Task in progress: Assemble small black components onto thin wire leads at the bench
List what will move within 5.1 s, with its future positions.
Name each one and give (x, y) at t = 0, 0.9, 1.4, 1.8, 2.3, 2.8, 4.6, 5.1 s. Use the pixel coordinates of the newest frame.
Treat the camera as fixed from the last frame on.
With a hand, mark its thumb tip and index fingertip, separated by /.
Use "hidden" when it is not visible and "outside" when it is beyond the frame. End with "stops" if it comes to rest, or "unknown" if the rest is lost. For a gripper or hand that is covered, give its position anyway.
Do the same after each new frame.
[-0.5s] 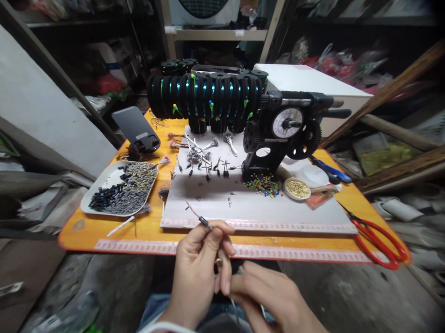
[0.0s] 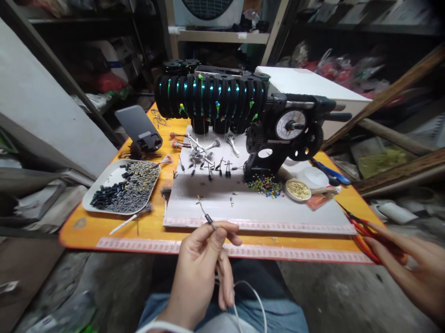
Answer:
red-handled scissors: (339, 254) (249, 301) (277, 285) (307, 269) (363, 238) stops
thin lead with black component: (209, 219) (206, 227) (202, 225) (203, 226) (199, 218) (211, 208) (201, 192) (201, 192)
left hand: (223, 225)/(237, 230) (221, 238)/(235, 245) (214, 232)/(230, 242) (217, 238)/(233, 247) (207, 241)/(220, 243) (202, 250)/(211, 234) (113, 238)/(127, 237) (130, 197)/(131, 202)

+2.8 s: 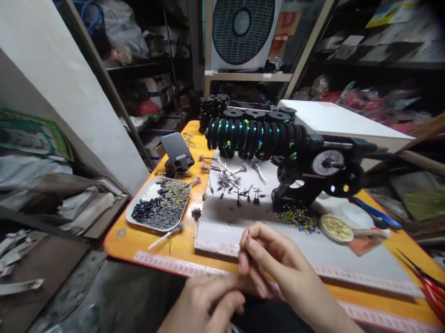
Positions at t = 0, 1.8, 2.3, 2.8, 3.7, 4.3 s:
thin lead with black component: (248, 237) (231, 215) stops
tiny metal swivel: hidden hidden hidden (195, 249) (227, 298) (229, 300)
left hand: (238, 281)/(244, 265) (154, 253)/(163, 253) (166, 213)/(167, 218) (198, 246)/(190, 247) (234, 295)/(216, 280) (237, 300)/(212, 281)

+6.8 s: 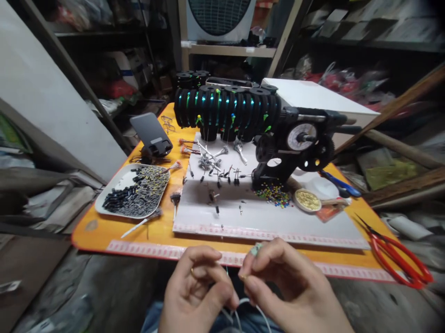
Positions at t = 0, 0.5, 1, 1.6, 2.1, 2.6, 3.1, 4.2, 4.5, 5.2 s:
thin lead with black component: (217, 210) (222, 212) (214, 212) (210, 210) (204, 221) (214, 227) (206, 230) (219, 227) (218, 228) (200, 224)
tiny metal swivel: (243, 278) (228, 278) (225, 280) hidden hidden (223, 279) (219, 281) hidden hidden hidden
right hand: (246, 275)/(256, 278) (235, 275)/(248, 286) (236, 277)/(239, 288) (226, 276)/(215, 285) (252, 297)/(250, 320) (228, 263)/(234, 268) (227, 264)/(234, 269) (247, 265)/(239, 269) (257, 258)/(254, 260) (248, 271)/(228, 263)

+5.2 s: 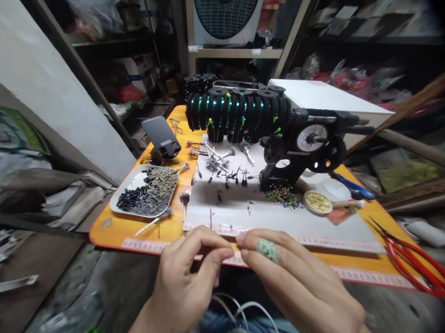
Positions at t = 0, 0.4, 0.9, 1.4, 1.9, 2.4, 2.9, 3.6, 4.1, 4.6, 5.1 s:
thin lead with black component: (211, 223) (208, 222) (213, 219) (217, 222) (219, 224) (219, 222) (215, 224) (221, 226) (211, 227) stops
left hand: (221, 246)/(228, 258) (218, 246)/(225, 255) (227, 243)/(236, 249) (233, 246)/(241, 250) (232, 245)/(232, 256) (228, 245)/(228, 253) (226, 251)/(236, 251) (224, 242)/(223, 249) (220, 247)/(223, 251) (222, 251)/(229, 252) (227, 256)/(229, 262)
right hand: (261, 269)/(241, 261) (261, 251)/(265, 260) (250, 258)/(238, 260) (253, 258)/(248, 273) (257, 247)/(257, 236) (234, 259)/(231, 267) (238, 249)/(236, 260) (240, 248)/(224, 248) (242, 243)/(237, 248) (240, 247)/(238, 257) (234, 247)/(231, 259)

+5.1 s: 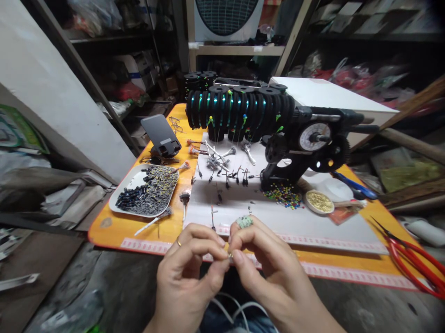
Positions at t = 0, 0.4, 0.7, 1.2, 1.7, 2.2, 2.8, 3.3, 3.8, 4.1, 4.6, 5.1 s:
thin lead with black component: (213, 228) (213, 230) (215, 231) (201, 223) (199, 205) (203, 203) (206, 205) (210, 204) (210, 205) (210, 205) (215, 219) (238, 240)
left hand: (227, 257)/(229, 264) (229, 257)/(230, 264) (228, 261)/(226, 263) (211, 247)/(218, 247) (191, 223)/(196, 227) (190, 220)/(192, 226) (191, 221)/(192, 227) (191, 221)/(192, 227) (190, 222)/(191, 227) (190, 222)/(192, 226) (204, 258)/(206, 261) (256, 257)/(272, 262)
right hand: (234, 248)/(231, 261) (234, 257)/(235, 264) (244, 259)/(228, 259) (229, 242)/(225, 250) (215, 226)/(209, 232) (212, 227)/(209, 230) (223, 230)/(219, 231) (225, 230)/(222, 233) (223, 232)/(219, 232) (223, 232)/(220, 233) (236, 240)/(232, 242) (260, 273)/(255, 281)

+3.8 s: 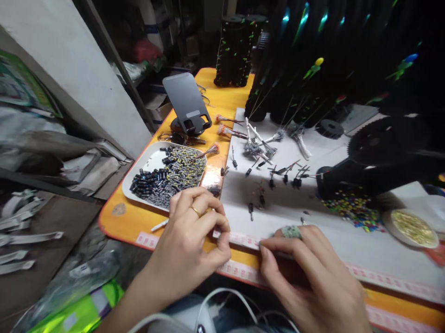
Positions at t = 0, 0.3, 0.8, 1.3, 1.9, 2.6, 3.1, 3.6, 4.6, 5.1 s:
thin lead with black component: (250, 208) (251, 208) (269, 238) (319, 288) (327, 270) (308, 259) (312, 268) (300, 271) (309, 277) (299, 269)
left hand: (222, 226)/(225, 235) (222, 227)/(227, 235) (251, 293)/(269, 318) outside outside (345, 281)/(356, 296) (336, 289)/(386, 330) (309, 290)/outside (328, 301)/outside (319, 292)/outside
right hand: (267, 248)/(265, 249) (267, 248)/(266, 252) (302, 276)/(301, 282) outside outside outside unknown

